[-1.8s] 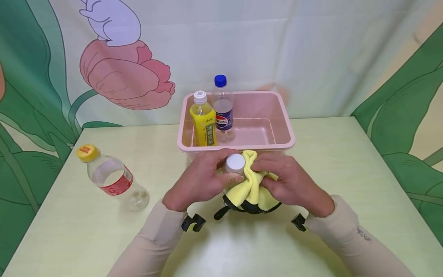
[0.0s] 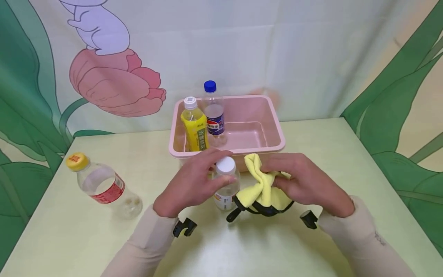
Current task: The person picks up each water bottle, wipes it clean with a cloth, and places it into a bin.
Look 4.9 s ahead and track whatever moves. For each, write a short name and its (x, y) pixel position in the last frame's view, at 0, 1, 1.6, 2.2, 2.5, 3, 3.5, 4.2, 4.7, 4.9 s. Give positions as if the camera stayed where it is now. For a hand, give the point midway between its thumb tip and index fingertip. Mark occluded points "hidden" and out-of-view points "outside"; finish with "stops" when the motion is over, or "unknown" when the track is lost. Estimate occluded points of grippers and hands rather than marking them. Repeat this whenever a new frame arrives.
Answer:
clear bottle with white cap: (226, 185) (225, 184) (227, 184) (225, 182) (223, 178) (226, 181) (225, 186) (224, 176) (226, 183) (227, 185)
yellow cloth with black trim: (261, 191) (244, 194) (247, 223) (254, 189) (244, 185) (243, 197) (251, 220) (242, 183) (246, 216) (251, 222)
right hand: (254, 177) (238, 180) (239, 200) (251, 175) (242, 167) (241, 180) (244, 195) (240, 168) (243, 194) (245, 201)

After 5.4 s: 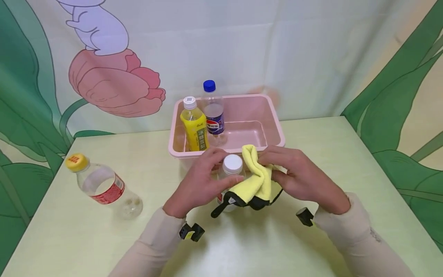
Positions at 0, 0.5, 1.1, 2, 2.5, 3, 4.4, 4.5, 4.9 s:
clear bottle with white cap: (231, 176) (224, 179) (223, 180) (225, 167) (231, 160) (233, 150) (233, 121) (234, 119) (235, 114)
yellow cloth with black trim: (254, 182) (253, 198) (252, 214) (261, 203) (267, 199) stops
left hand: (232, 166) (230, 167) (226, 163) (228, 154) (233, 147) (236, 136) (236, 109) (237, 107) (237, 102)

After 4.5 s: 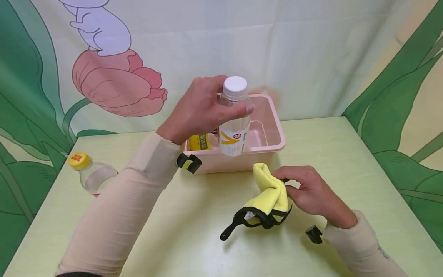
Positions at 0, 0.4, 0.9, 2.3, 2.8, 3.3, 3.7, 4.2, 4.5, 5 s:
clear bottle with white cap: (235, 119) (236, 114) (238, 112) (241, 109) (241, 109) (244, 113) (245, 115) (245, 116) (246, 119) (243, 127)
left hand: (237, 107) (238, 101) (240, 100) (242, 98) (243, 99) (245, 103) (247, 104) (248, 106) (248, 108) (247, 117)

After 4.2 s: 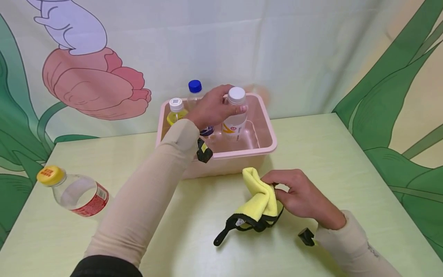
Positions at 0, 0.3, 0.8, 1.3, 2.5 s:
clear bottle with white cap: (235, 116) (235, 119) (233, 127) stops
left hand: (237, 105) (238, 107) (237, 117) (233, 116) (236, 91)

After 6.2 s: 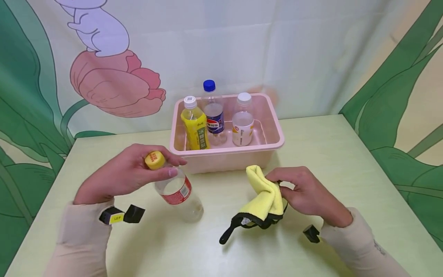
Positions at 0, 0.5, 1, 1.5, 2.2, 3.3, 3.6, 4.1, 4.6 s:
cola bottle with yellow cap and red label: (175, 188) (219, 180) (228, 172) (228, 155) (231, 172) (229, 169) (230, 172) (228, 170) (224, 155)
yellow cloth with black trim: (263, 199) (264, 196) (256, 186) (238, 173) (241, 216) (241, 189) (242, 212) (256, 188) (236, 178)
left hand: (177, 168) (222, 164) (232, 156) (233, 153) (234, 154) (232, 154) stops
right hand: (260, 183) (262, 180) (257, 170) (244, 157) (239, 196) (242, 174) (245, 189) (255, 172) (239, 165)

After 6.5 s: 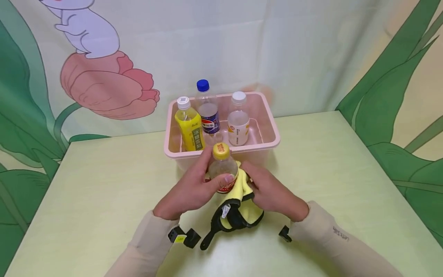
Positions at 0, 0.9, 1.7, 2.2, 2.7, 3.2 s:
cola bottle with yellow cap and red label: (223, 174) (221, 168) (223, 165) (221, 154) (219, 139) (223, 128)
yellow cloth with black trim: (239, 188) (239, 182) (248, 196) (252, 195) (254, 192) (256, 191)
left hand: (225, 159) (226, 158) (223, 150) (221, 137) (219, 124) (223, 112)

